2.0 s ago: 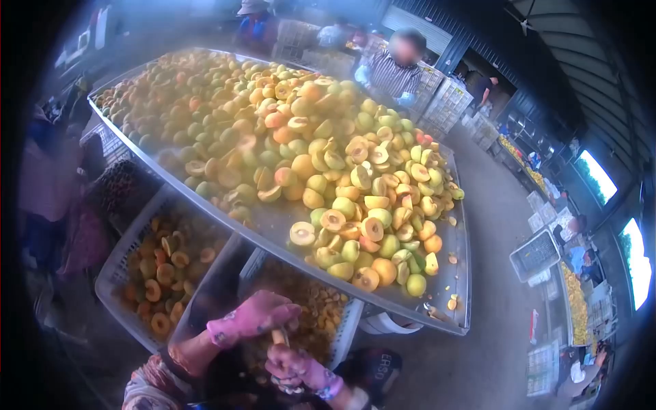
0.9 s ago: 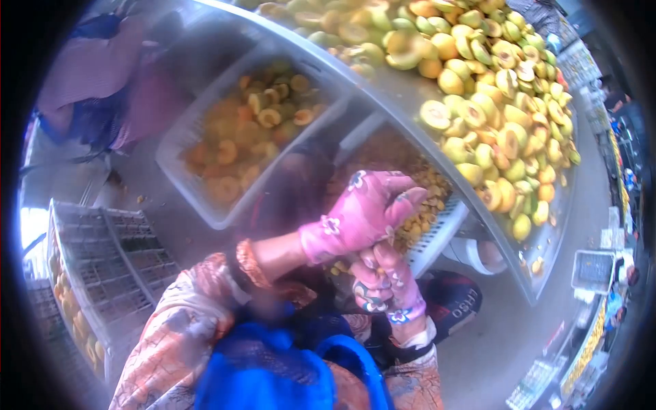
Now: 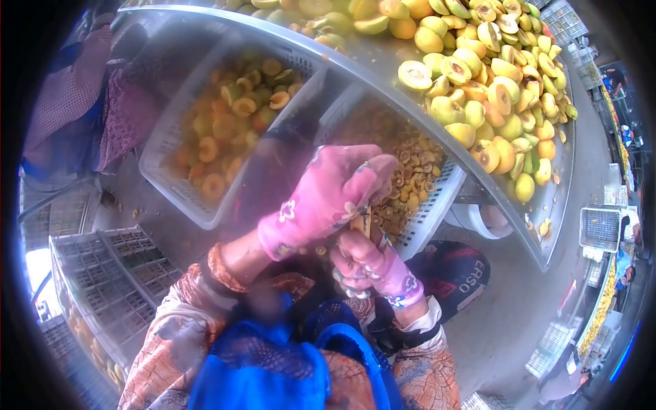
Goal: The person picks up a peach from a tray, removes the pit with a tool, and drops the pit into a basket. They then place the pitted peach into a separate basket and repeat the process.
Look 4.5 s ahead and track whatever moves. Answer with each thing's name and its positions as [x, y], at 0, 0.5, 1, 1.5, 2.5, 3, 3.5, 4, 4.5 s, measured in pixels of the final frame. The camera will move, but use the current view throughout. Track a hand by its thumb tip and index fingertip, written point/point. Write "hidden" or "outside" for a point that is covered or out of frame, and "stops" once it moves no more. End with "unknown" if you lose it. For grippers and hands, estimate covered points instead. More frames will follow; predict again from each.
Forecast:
wooden-handled pitting tool: [361, 222] [349, 204] [566, 282] [563, 280] [385, 186] [294, 198] [346, 196] [365, 191] [373, 188]
yellow peach half: [375, 197] [367, 176] [540, 208] [553, 191] stops
yellow peach half: [543, 171] [543, 171] [543, 171] [523, 176] [307, 221] [259, 162] [305, 164] [316, 179] [293, 182]
left hand: [383, 164]/[377, 189] [365, 145]/[373, 151] [551, 200]/[550, 196] [546, 184]/[547, 176] [268, 149]/[327, 163] [221, 110]/[280, 122] [313, 158]/[329, 145] [330, 189]/[327, 162] [310, 188]/[304, 126]
right hand: [340, 236]/[338, 247] [342, 211]/[334, 208] [559, 276]/[553, 271] [556, 277]/[548, 276] [347, 210]/[358, 193] [275, 226]/[280, 200] [312, 223]/[315, 204] [328, 201]/[365, 186] [346, 201]/[349, 189]

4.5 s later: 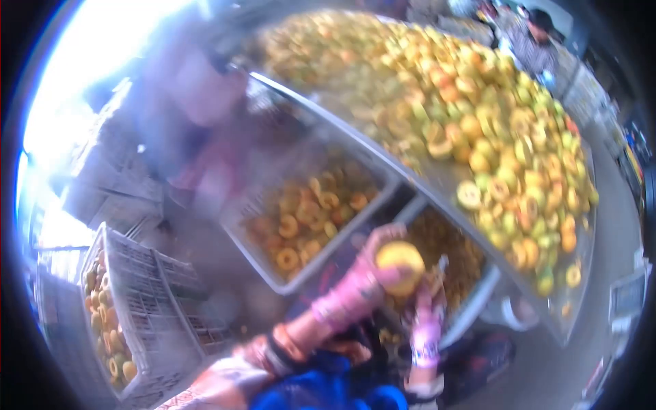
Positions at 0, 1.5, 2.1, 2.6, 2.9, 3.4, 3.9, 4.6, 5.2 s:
wooden-handled pitting tool: [436, 279] [417, 292] [426, 294] [425, 297] [428, 295] [420, 289] [412, 273] [412, 267] [412, 275]
yellow peach half: [399, 266] [430, 269] [445, 278] [433, 273] [429, 272] [424, 268] [418, 254] [420, 259] [421, 262]
left hand: [411, 271]/[404, 233] [431, 259]/[435, 257] [446, 263]/[449, 262] [444, 265]/[447, 258] [436, 269]/[442, 264] [439, 261]/[435, 261] [422, 238]/[421, 251] [429, 237]/[424, 237] [432, 254]/[423, 257]
right hand: [419, 286]/[418, 279] [402, 303]/[390, 298] [408, 311]/[416, 291] [411, 308]/[406, 293] [411, 301]/[414, 294] [412, 292]/[405, 301] [393, 285]/[411, 280] [402, 274]/[404, 273] [404, 282]/[400, 285]

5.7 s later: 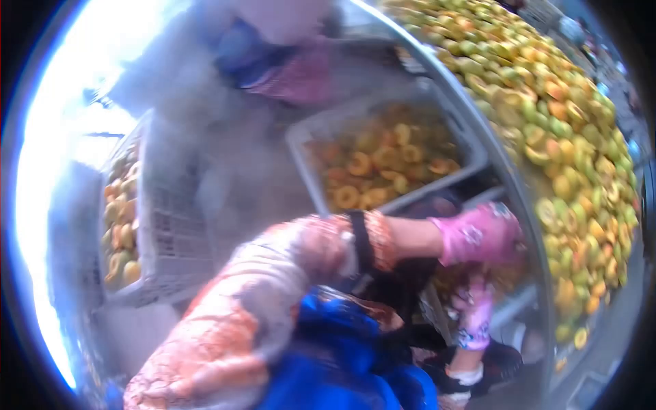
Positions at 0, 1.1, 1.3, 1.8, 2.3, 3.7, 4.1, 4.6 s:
wooden-handled pitting tool: hidden [502, 306] [498, 298] [481, 270] [479, 259] hidden [500, 277] [510, 292]
yellow peach half: hidden [520, 284] [518, 269] [515, 250] [502, 219] hidden hidden hidden
yellow peach half: [546, 212] [546, 212] [546, 212] [546, 212] [546, 212] [546, 212] [533, 231] [504, 267]
left hand: [515, 255]/[505, 246] [531, 296]/[534, 292] [535, 280]/[535, 281] [532, 234]/[532, 238] [522, 215]/[521, 217] [513, 166]/[513, 142] [553, 225]/[557, 215] [506, 278]/[513, 274]
right hand: [481, 272]/[473, 274] [490, 311]/[485, 310] [481, 301]/[480, 301] [451, 278]/[476, 253] [487, 252]/[469, 261] [445, 302]/[447, 304] [488, 285]/[491, 287] [511, 298]/[488, 300]

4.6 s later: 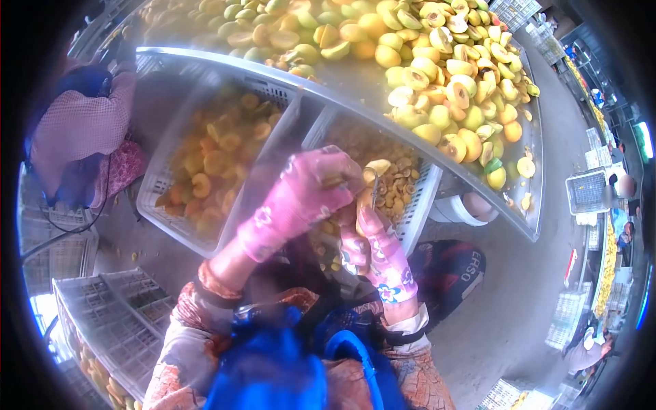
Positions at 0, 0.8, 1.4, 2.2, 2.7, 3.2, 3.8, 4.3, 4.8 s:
wooden-handled pitting tool: [367, 200] [353, 223] [333, 233] [335, 212] [343, 216] [319, 207] [346, 235] [373, 191] [341, 211]
yellow peach half: [336, 182] [314, 188] [330, 209] [342, 184] [345, 194] [319, 165] hidden hidden hidden
yellow peach half: [401, 96] [401, 96] [401, 96] [401, 96] [401, 96] [401, 96] [401, 96] [394, 94] [318, 184]
left hand: [348, 192]/[353, 182] [276, 145]/[326, 151] [327, 186]/[340, 192] [363, 164]/[366, 178] [367, 174]/[361, 183] [305, 116]/[335, 145] [341, 59]/[332, 40] [408, 82]/[405, 65] [274, 140]/[324, 148]
right hand: [369, 206]/[350, 224] [331, 243]/[350, 220] [323, 257]/[324, 235] [326, 238]/[327, 208] [343, 240]/[333, 250] [306, 225]/[311, 215] [342, 243]/[350, 239] [359, 208]/[367, 202] [329, 238]/[335, 215]

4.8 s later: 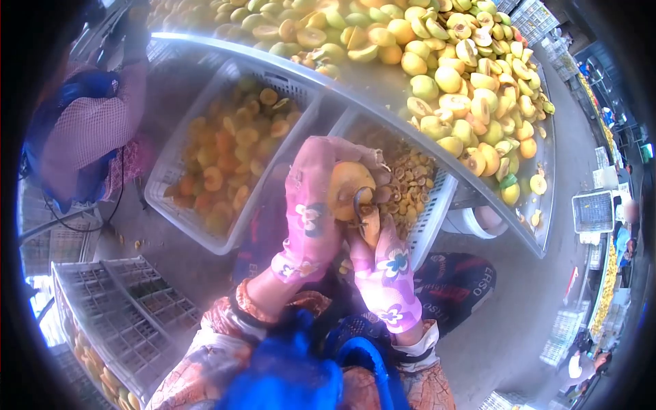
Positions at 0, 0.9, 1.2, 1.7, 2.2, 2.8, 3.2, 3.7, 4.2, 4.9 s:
wooden-handled pitting tool: [367, 218] [369, 240] [378, 209] [359, 225] [398, 189] [363, 209] [340, 214] [352, 251] [366, 226] [399, 201]
yellow peach half: [350, 190] [314, 157] [303, 146] hidden hidden hidden hidden hidden hidden hidden
yellow peach half: [419, 106] [419, 106] [419, 106] [426, 103] [386, 133] [314, 182] [322, 185] hidden hidden hidden
yellow peach half: [455, 104] [455, 104] [455, 104] [455, 104] [455, 104] [455, 104] [455, 104] [455, 104] [455, 104] [442, 127]
left hand: [314, 142]/[360, 154] [394, 192]/[390, 211] [293, 106]/[307, 126] [409, 114]/[429, 96] [363, 151]/[400, 128] [271, 139]/[330, 157] [288, 150]/[338, 174] [355, 203]/[354, 224] [223, 132]/[224, 137] [433, 141]/[443, 122]
right hand: [352, 245]/[361, 222] [359, 270]/[350, 240] [382, 228]/[371, 242] [365, 241]/[367, 229] [388, 207]/[380, 203] [344, 226]/[358, 207] [331, 239]/[350, 209] [334, 280]/[334, 259] [363, 240]/[374, 233] [389, 215]/[383, 215]

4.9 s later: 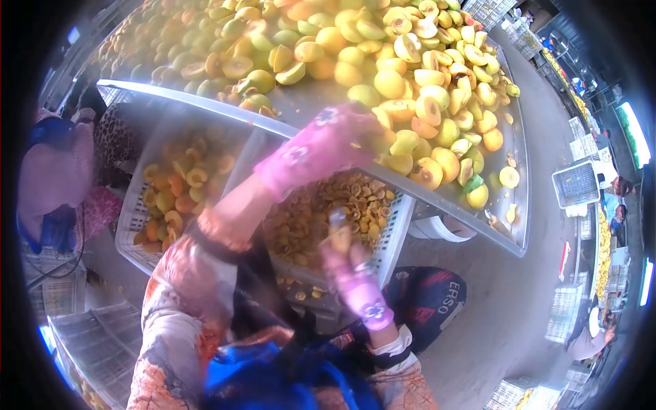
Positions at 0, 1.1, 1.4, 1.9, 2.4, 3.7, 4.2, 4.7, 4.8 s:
wooden-handled pitting tool: [339, 233] [291, 271] [288, 269] [290, 257] [287, 264] [275, 285] [255, 263] [303, 253] [300, 249]
yellow peach half: [379, 141] [260, 268] [264, 264] [279, 251] [286, 252] [273, 273] [226, 239] [138, 180] hidden
left hand: [366, 162]/[376, 138] [247, 245]/[276, 227] [252, 252]/[272, 233] [264, 235]/[281, 220] [272, 236]/[285, 220] [286, 255]/[298, 254] [222, 193]/[257, 222] [126, 160]/[134, 157] [141, 146]/[137, 138]
right hand: [328, 251]/[325, 250] [279, 299]/[269, 284] [281, 292]/[269, 278] [278, 280]/[266, 262] [284, 297]/[270, 269] [276, 300]/[279, 312] [248, 289]/[252, 291] [299, 257]/[309, 251] [301, 261]/[311, 253]

